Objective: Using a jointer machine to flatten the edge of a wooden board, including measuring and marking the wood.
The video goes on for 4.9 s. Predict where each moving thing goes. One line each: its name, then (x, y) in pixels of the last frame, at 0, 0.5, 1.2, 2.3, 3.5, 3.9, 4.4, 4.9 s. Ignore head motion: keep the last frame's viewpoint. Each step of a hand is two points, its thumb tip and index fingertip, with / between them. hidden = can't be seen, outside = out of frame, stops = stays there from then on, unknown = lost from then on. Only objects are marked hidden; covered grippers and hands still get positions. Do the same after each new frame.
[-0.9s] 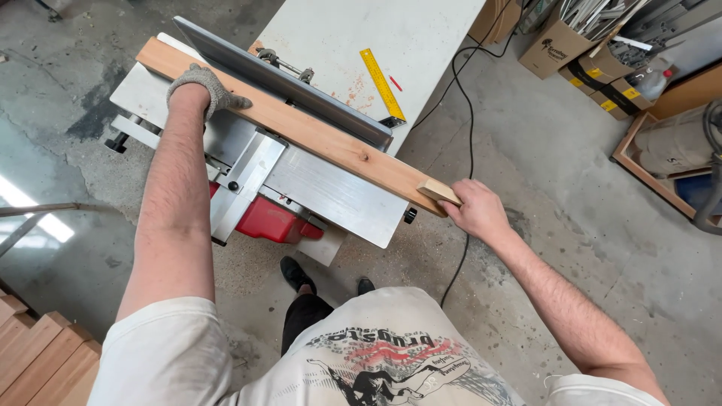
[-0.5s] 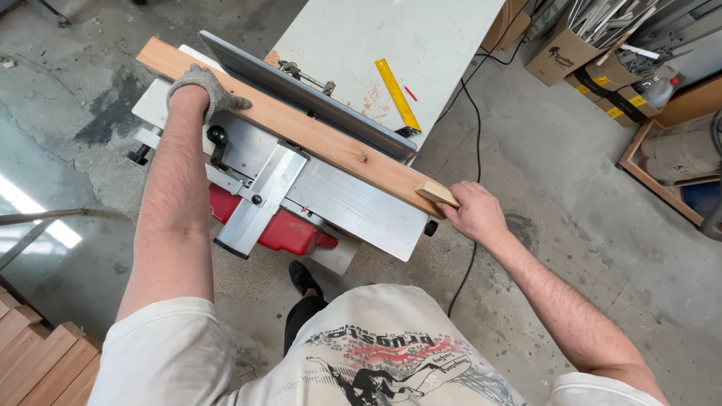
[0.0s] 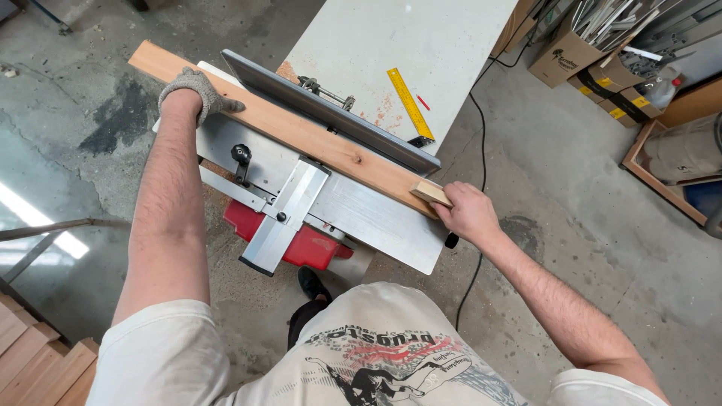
long wooden board: (288, 127) (257, 114) (218, 94) (161, 69) (126, 55) (134, 61) outside (302, 305)
small wooden push block: (432, 194) (405, 181) (375, 165) (328, 142) (286, 119) (292, 100) (413, 228) (520, 375)
left hand: (246, 109)/(195, 71) (215, 93)/(165, 54) (179, 74)/(126, 35) (130, 53)/(77, 19) (117, 67)/(155, 35) (148, 73)/(160, 54) (29, 197)/(27, 161) (340, 332)/(322, 260)
right hand: (436, 206)/(451, 205) (410, 193)/(425, 192) (379, 177)/(392, 174) (332, 155)/(345, 149) (290, 133)/(303, 128) (295, 116)/(312, 118) (411, 224)/(416, 220) (527, 383)/(494, 350)

